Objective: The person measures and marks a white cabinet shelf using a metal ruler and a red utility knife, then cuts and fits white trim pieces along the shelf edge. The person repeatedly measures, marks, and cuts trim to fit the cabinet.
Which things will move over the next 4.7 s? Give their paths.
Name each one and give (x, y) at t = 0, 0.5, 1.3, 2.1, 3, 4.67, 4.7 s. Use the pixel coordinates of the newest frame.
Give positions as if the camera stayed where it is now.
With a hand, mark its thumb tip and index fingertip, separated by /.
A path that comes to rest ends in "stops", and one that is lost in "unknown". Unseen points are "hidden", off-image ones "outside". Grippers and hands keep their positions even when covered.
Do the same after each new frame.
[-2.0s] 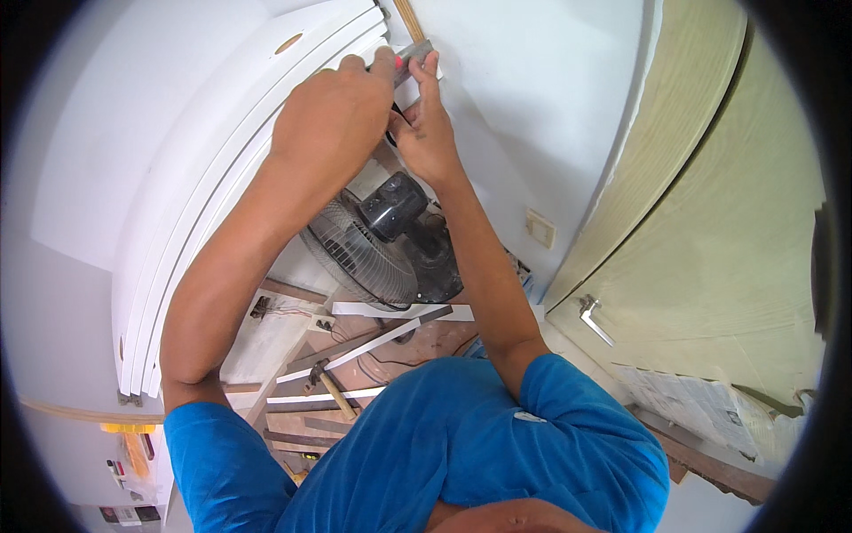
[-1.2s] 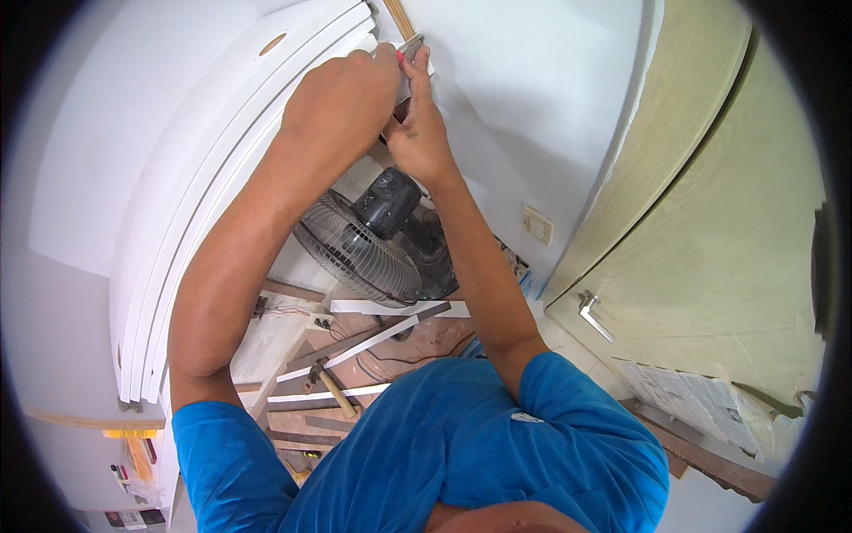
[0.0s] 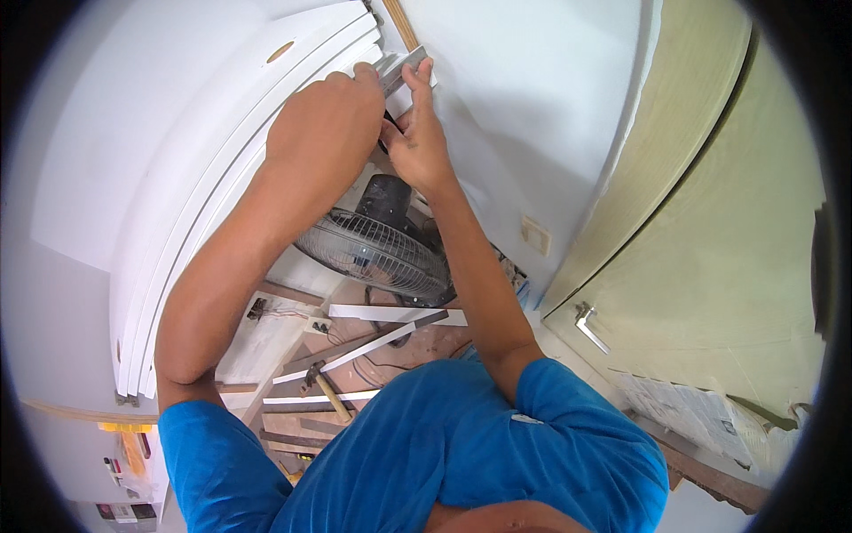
metal combination square ruler: (398, 72) (414, 60) (415, 60) (413, 61) (411, 64) (418, 58) (419, 58)
left hand: (354, 117)/(359, 80) (373, 107)/(384, 65) (374, 107)/(381, 66) (384, 109)/(383, 82) (378, 113)/(378, 75) (390, 113)/(391, 65) (390, 111)/(391, 64)

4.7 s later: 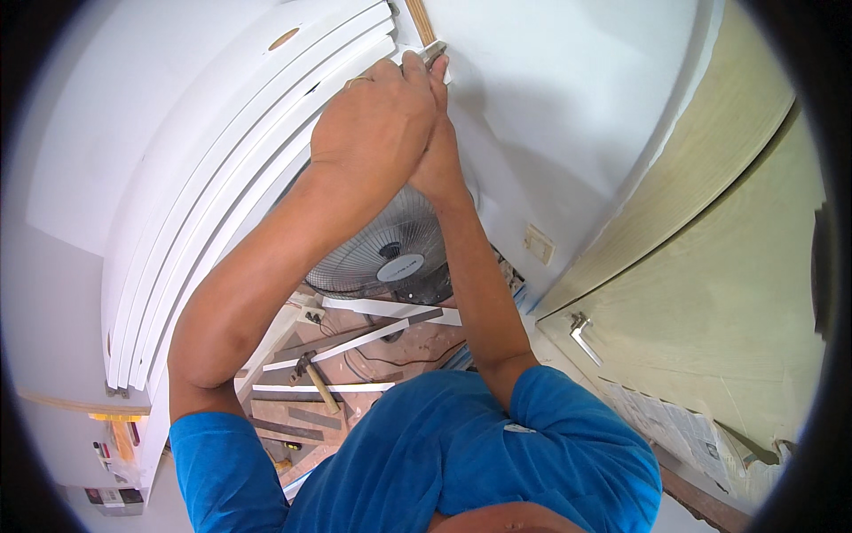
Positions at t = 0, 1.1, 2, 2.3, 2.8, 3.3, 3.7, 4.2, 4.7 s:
red and black utility knife: hidden hidden hidden hidden (405, 38) (402, 67) (412, 65) (412, 65) hidden
metal combination square ruler: (431, 53) (426, 54) (434, 51) (428, 55) (408, 71) (408, 70) (418, 65) (420, 62) (429, 55)
left hand: (396, 108)/(401, 58) (380, 108)/(393, 69) (397, 102)/(402, 76) (387, 109)/(398, 76) (380, 74)/(387, 36) (384, 93)/(381, 63) (388, 94)/(393, 53) (395, 87)/(394, 53) (395, 98)/(399, 66)

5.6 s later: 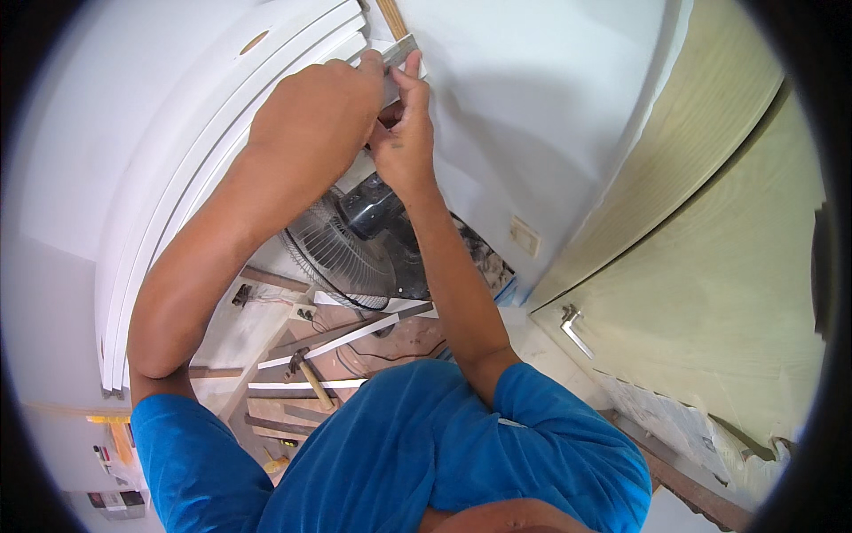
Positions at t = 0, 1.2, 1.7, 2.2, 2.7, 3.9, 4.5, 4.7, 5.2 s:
red and black utility knife: hidden (334, 159) (275, 329) (284, 403) (309, 420) (337, 434) (339, 398) (334, 400) (329, 416)
metal combination square ruler: (397, 55) (402, 257) (298, 314) (295, 399) (313, 413) (334, 429) (343, 397) stops
left hand: (356, 100)/(351, 79) (353, 196)/(330, 181) (315, 351)/(295, 324) (315, 416)/(300, 402) (332, 427)/(320, 419) (353, 428)/(352, 427) (351, 392)/(347, 392) (345, 402)/(341, 399) (341, 412)/(336, 411)
right hand: (350, 120)/(394, 72) (427, 233)/(450, 190) (429, 131)/(445, 99) (425, 99)/(422, 43) (459, 128)/(468, 100) (425, 319)/(423, 313) (426, 312)/(416, 315) (407, 316)/(400, 319) (461, 255)/(462, 252)

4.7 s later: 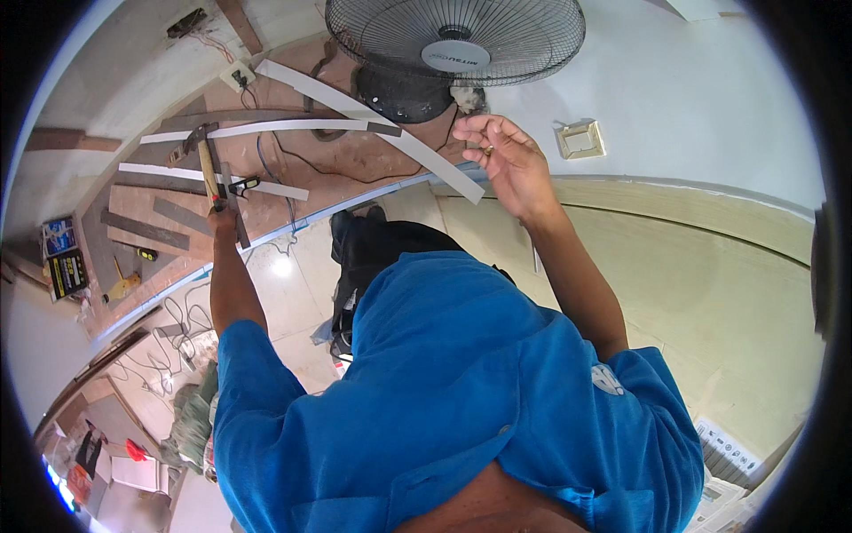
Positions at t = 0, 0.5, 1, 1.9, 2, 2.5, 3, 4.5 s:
red and black utility knife: (218, 205) (210, 224) (225, 222) (319, 307) (325, 303) (263, 228) outside hidden
left hand: (232, 210)/(226, 206) (226, 223)/(219, 220) (230, 221)/(228, 227) (320, 301)/(326, 313) (321, 292)/(326, 303) (267, 232)/(269, 237) outside unknown
right hand: (494, 123)/(470, 120) (560, 109)/(553, 107) (618, 115)/(618, 105) (588, 88)/(590, 83) (589, 83)/(592, 77) (635, 5)/(674, 7) outside unknown

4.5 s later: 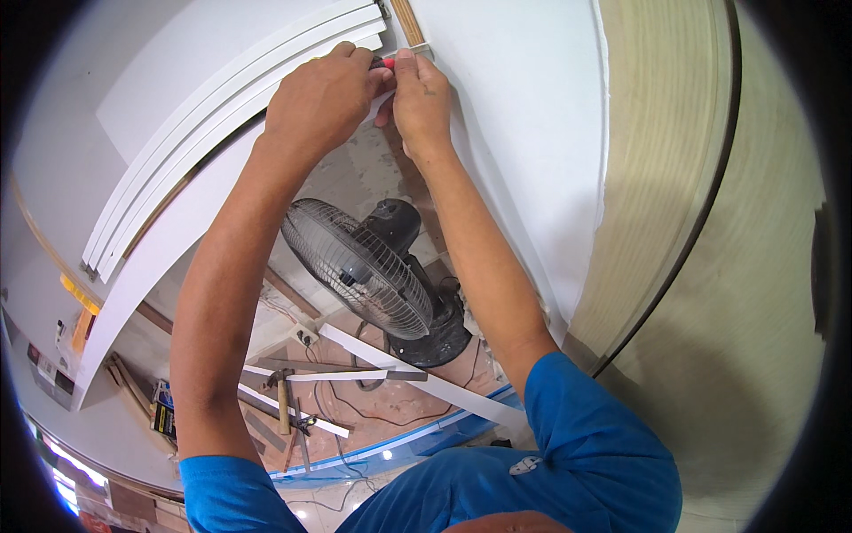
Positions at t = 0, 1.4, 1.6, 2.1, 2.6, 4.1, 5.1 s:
left hand: (382, 73)/(357, 72) (393, 79)/(360, 87) (393, 81)/(363, 83) (377, 85)/(355, 79) (373, 83)/(354, 81) (378, 86)/(360, 80) (395, 88)/(367, 84)

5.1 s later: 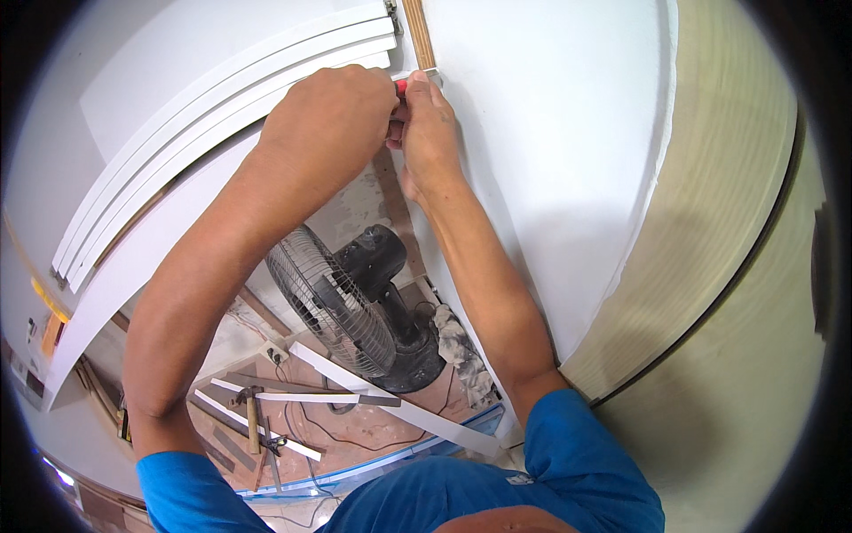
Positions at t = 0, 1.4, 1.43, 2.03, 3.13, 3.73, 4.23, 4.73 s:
red and black utility knife: (399, 88) (365, 73) (366, 71) (362, 76) (358, 79) (355, 67) (362, 73) (369, 102)
left hand: (394, 112)/(365, 103) (359, 69)/(340, 77) (360, 69)/(341, 77) (363, 72)/(345, 76) (362, 82)/(352, 72) (346, 72)/(345, 56) (360, 80)/(352, 72) (346, 119)/(354, 87)
right hand: (419, 75)/(387, 92) (400, 120)/(408, 110) (395, 120)/(404, 108) (356, 130)/(377, 85) (361, 147)/(391, 91) (357, 131)/(386, 81) (355, 134)/(381, 87) (402, 103)/(389, 113)

